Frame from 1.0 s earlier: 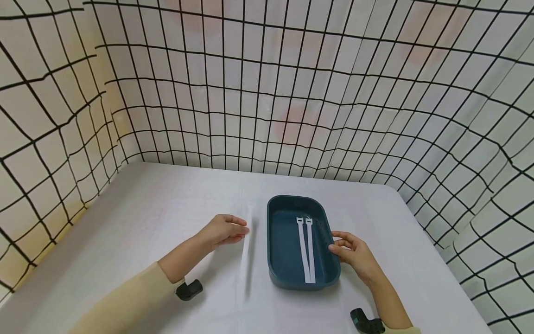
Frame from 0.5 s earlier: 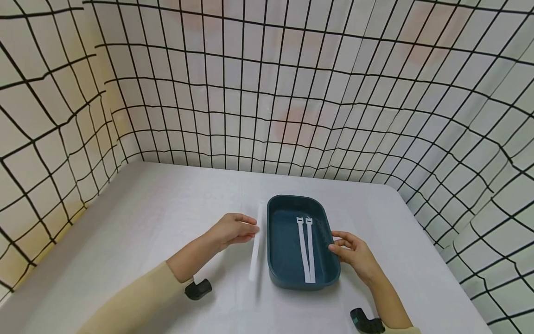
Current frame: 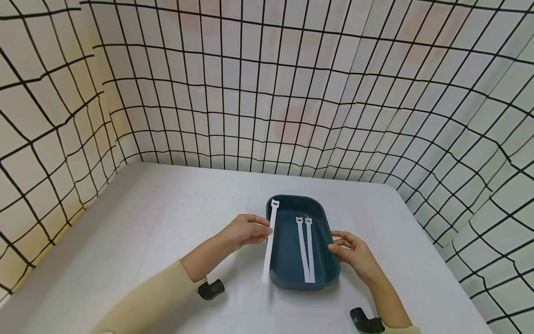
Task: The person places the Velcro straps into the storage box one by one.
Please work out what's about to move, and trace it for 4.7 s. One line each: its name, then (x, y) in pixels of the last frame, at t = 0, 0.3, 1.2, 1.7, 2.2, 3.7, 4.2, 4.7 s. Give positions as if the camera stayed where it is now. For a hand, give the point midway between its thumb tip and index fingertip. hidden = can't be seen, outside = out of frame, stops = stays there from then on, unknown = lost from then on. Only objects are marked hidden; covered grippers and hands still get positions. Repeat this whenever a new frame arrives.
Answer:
white Velcro strap: (270, 241) (277, 240) (297, 237) (303, 236) (305, 240) (298, 246) (297, 247) hidden
left hand: (275, 226) (281, 225) (300, 222) (306, 222) (309, 229) (297, 241) (296, 234) unknown

